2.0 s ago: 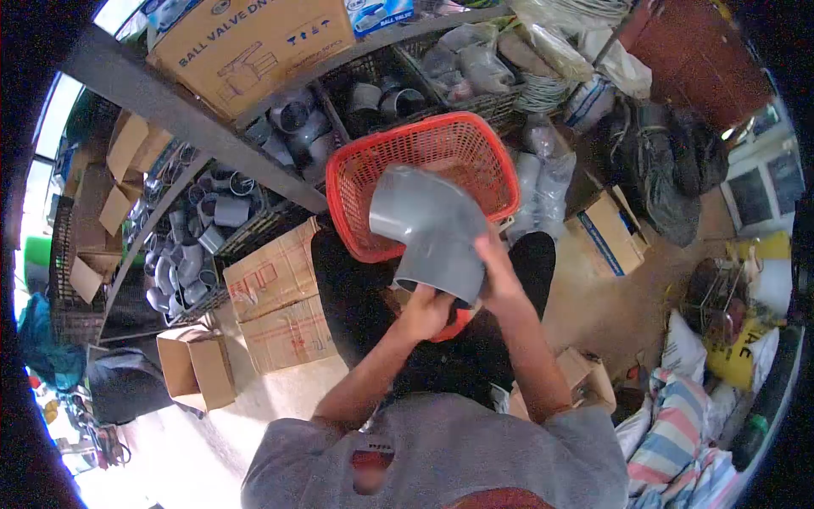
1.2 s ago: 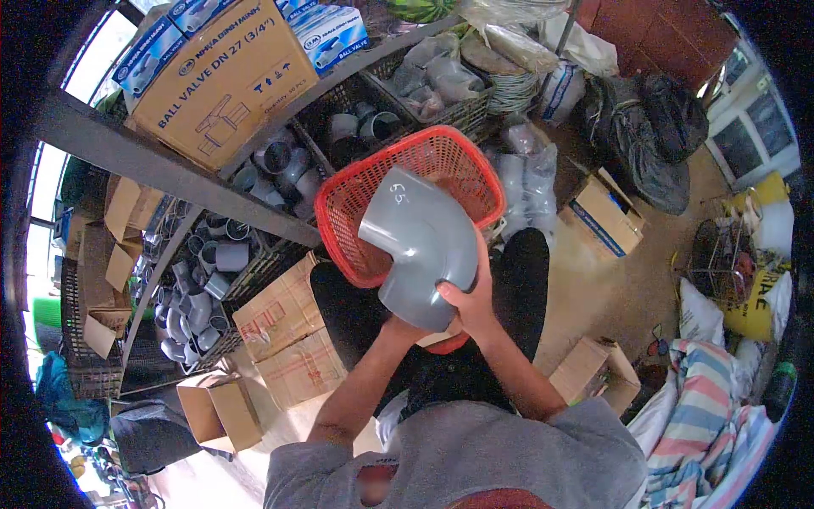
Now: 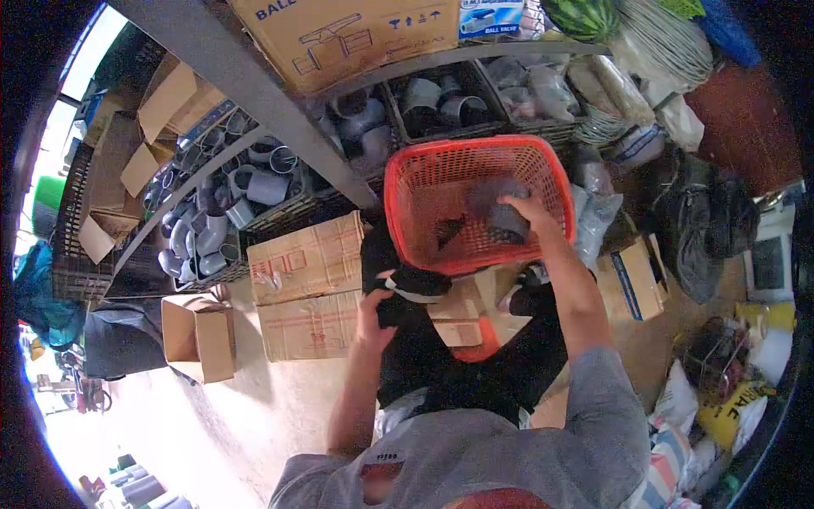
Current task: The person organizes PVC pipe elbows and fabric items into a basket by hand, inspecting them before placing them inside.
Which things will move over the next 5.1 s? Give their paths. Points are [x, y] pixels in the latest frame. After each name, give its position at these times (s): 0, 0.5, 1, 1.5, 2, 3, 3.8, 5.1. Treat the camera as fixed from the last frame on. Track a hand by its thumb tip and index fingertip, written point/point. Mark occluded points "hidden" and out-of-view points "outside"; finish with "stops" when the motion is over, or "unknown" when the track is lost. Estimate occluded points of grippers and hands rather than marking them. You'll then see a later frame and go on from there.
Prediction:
gray PVC pipe elbow: hidden hidden hidden hidden hidden [325, 153] [325, 273] [461, 295]
black cloth with white stripe: [412, 290] [462, 268] [509, 253] [517, 252] [515, 271] [510, 290] [494, 286] [491, 344]
left hand: [390, 297]/[395, 281] [448, 280]/[443, 254] [497, 259]/[499, 245] [483, 243]/[488, 231] [312, 195]/[312, 187] [321, 167]/[319, 149] [281, 289]/[295, 272] [453, 304]/[451, 292]
right hand: [501, 197]/[523, 182] [520, 230]/[519, 203] [498, 291]/[500, 256] [548, 246]/[532, 239] [535, 265]/[526, 258] [530, 282]/[516, 279] [517, 288]/[504, 274] [475, 342]/[475, 310]

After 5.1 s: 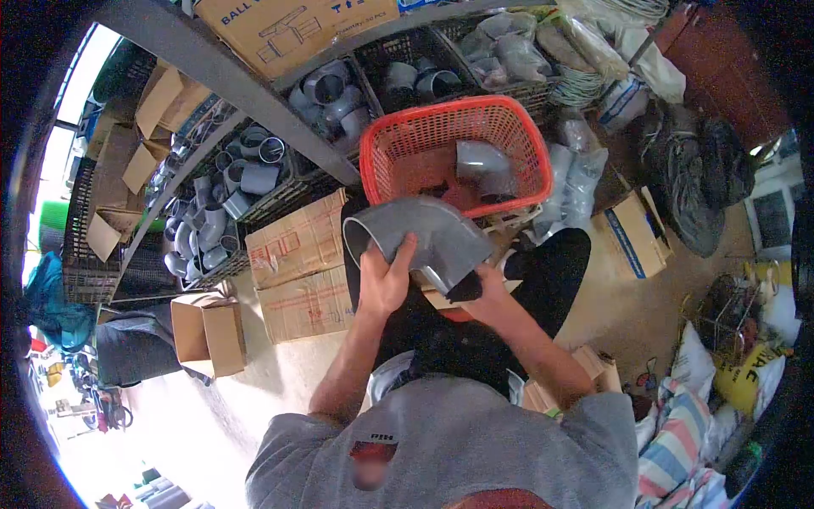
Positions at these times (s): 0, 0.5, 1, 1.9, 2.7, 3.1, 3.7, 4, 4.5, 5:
gray PVC pipe elbow: [424, 234] [453, 210] [468, 169] [427, 180] [420, 210] [451, 211] [469, 233] [478, 224] [485, 205] [493, 224]
black cloth with white stripe: [466, 288] [526, 262] [509, 267] [477, 230] [449, 177] [506, 233] [450, 215] [417, 206] [479, 255] [481, 190]
left hand: [409, 236]/[410, 229] [436, 245]/[435, 232] [426, 231]/[427, 196] [439, 230]/[416, 189] [459, 265]/[427, 199] [457, 269]/[431, 204] [454, 269]/[448, 221] [455, 228]/[427, 190] [472, 290]/[510, 248] [480, 235]/[509, 194]
right hand: [447, 285]/[447, 255] [561, 237]/[535, 209] [531, 226]/[513, 195] [493, 264]/[483, 227] [461, 204]/[443, 171] [511, 198]/[479, 197] [526, 205]/[493, 199] [523, 242]/[494, 226] [510, 238]/[493, 223] [517, 232]/[509, 216]

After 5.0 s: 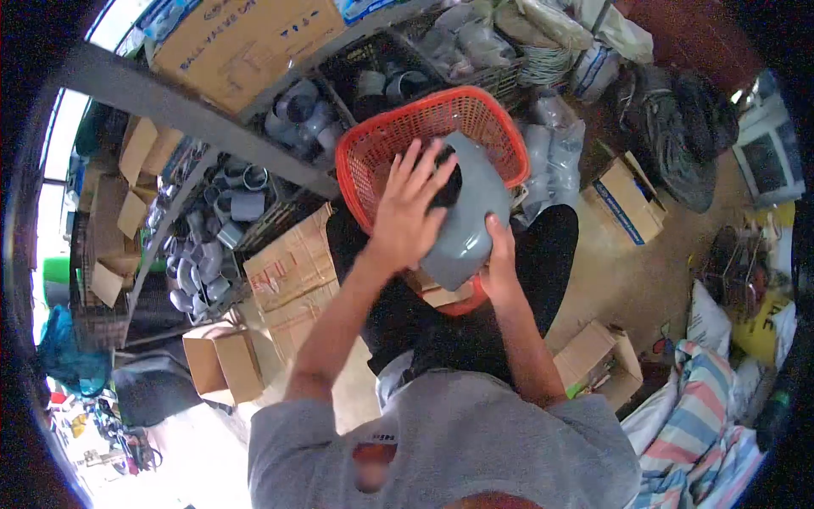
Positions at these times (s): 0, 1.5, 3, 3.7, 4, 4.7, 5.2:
gray PVC pipe elbow: [468, 214] [455, 215] [449, 196] [461, 187] [476, 186] [466, 207] [479, 201]
black cloth with white stripe: [444, 182] [439, 177] [441, 245] [425, 246] [501, 190] [461, 209] [465, 186]
left hand: [451, 227]/[471, 181] [447, 188]/[462, 157] [439, 276]/[454, 227] [453, 239]/[470, 228] [477, 265]/[468, 206] [466, 299]/[478, 283] [473, 263]/[483, 207]
right hand: [491, 217]/[483, 203] [441, 268]/[487, 166] [493, 200]/[459, 197] [475, 205]/[511, 171] [493, 217]/[508, 180] [457, 237]/[480, 204] [475, 218]/[495, 196]

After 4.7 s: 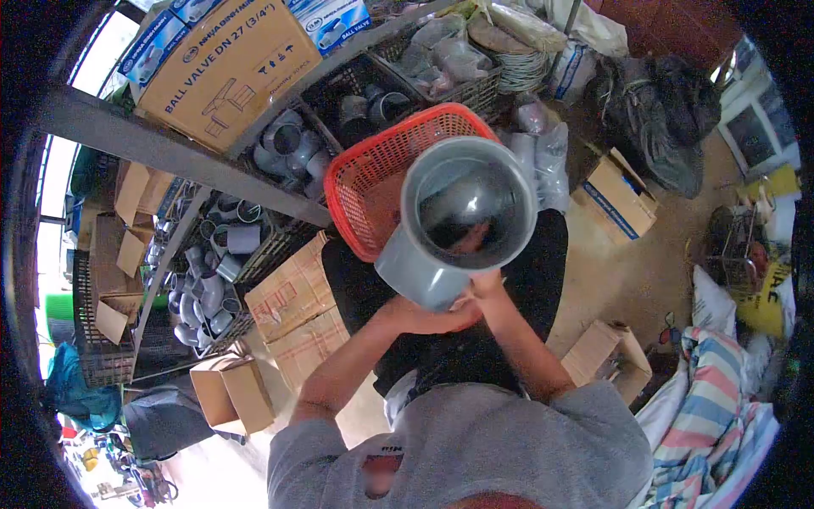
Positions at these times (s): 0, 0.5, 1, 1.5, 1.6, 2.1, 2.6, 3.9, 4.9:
gray PVC pipe elbow: [453, 227] [465, 219] [459, 188] [472, 181] [446, 170] [392, 202] stops
purplish-gray PVC pipe elbow: [317, 169] [317, 169] [317, 169] [317, 169] [317, 169] [317, 169] [317, 169] [317, 169] [307, 132]
black cloth with white stripe: [448, 229] [447, 207] [424, 252] [406, 287] [381, 288] [382, 291] [375, 263] [490, 200] [473, 188]
left hand: [461, 316]/[472, 299] [462, 282]/[467, 227] [460, 265]/[465, 229] [404, 285]/[405, 260] [389, 290]/[389, 266] [390, 296]/[392, 279] [376, 276]/[376, 259] [328, 168]/[312, 151] [320, 126]/[302, 125]
right hand: [447, 256]/[466, 222] [461, 237]/[481, 212] [455, 220]/[500, 185] [473, 191]/[498, 172] [447, 180]/[473, 146] [388, 216]/[407, 174] [388, 211]/[387, 196] [516, 182]/[484, 171] [482, 192]/[483, 171]

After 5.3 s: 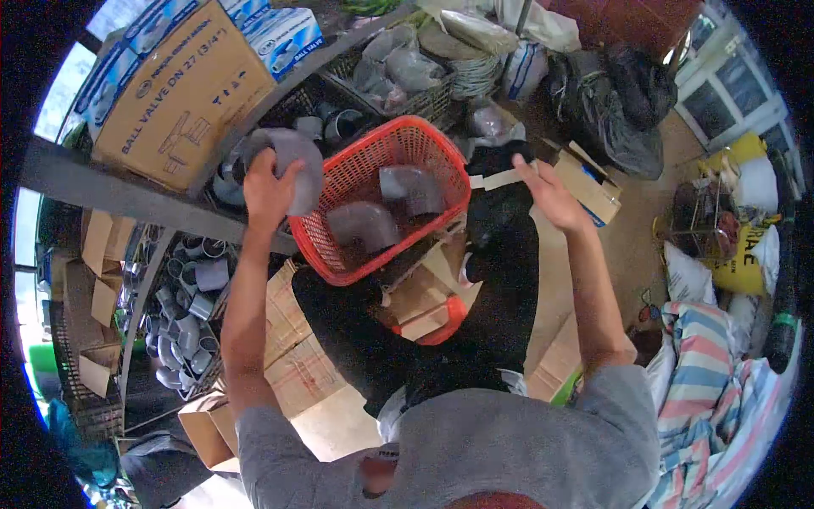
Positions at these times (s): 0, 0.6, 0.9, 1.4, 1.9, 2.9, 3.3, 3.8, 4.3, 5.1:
purplish-gray PVC pipe elbow: [287, 168] [359, 258] [384, 283] [345, 226] [330, 238] [365, 265] [374, 237] [358, 258] [369, 250] [377, 262]
black cloth with white stripe: [497, 188] [482, 182] [465, 166] [377, 221] [381, 232] [376, 229] [361, 244] [382, 233] [385, 217] [390, 251]
left hand: [297, 160]/[274, 163] [333, 256]/[326, 249] [344, 274]/[339, 272] [317, 226]/[314, 222] [314, 238]/[314, 239] [337, 253]/[335, 262] [342, 260]/[331, 236] [333, 252]/[326, 241] [342, 251]/[336, 264] [368, 261]/[359, 268]
right hand: [517, 164]/[514, 164] [516, 139]/[502, 140] [470, 143]/[473, 123] [387, 307]/[369, 268] [397, 305]/[359, 250] [379, 191]/[370, 182] [346, 262]/[355, 244] [413, 218]/[429, 190] [395, 244]/[394, 201] [403, 244]/[388, 214]

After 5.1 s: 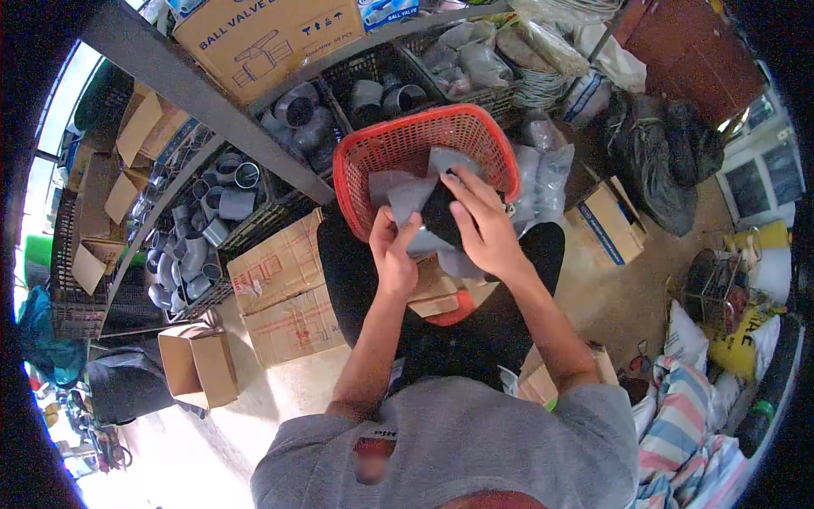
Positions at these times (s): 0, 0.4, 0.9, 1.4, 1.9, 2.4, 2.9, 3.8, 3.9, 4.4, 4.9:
purplish-gray PVC pipe elbow: [426, 219] [423, 207] [447, 235] [456, 276] [411, 217] [430, 240] [401, 191] [416, 188] [418, 187] [395, 207] [398, 212]
black cloth with white stripe: [443, 211] [465, 223] [478, 194] [453, 225] [458, 253] [461, 210] [474, 247] [484, 216] [472, 218] [511, 230] [438, 272]
left hand: [417, 216]/[406, 220] [400, 217]/[390, 216] [416, 246]/[403, 249] [448, 246]/[414, 261] [350, 177]/[353, 210] [384, 196]/[382, 230] [297, 169]/[326, 165] [359, 177]/[389, 160] [374, 188]/[399, 172] [334, 204]/[372, 170] [341, 207]/[377, 177]
right hand: [457, 208]/[450, 177] [476, 224]/[486, 183] [476, 187]/[448, 185] [478, 208]/[461, 165] [453, 258]/[479, 206] [459, 199]/[441, 174] [446, 263]/[497, 207] [480, 201]/[497, 187] [470, 208]/[492, 196] [562, 224]/[532, 196] [424, 302]/[429, 254]

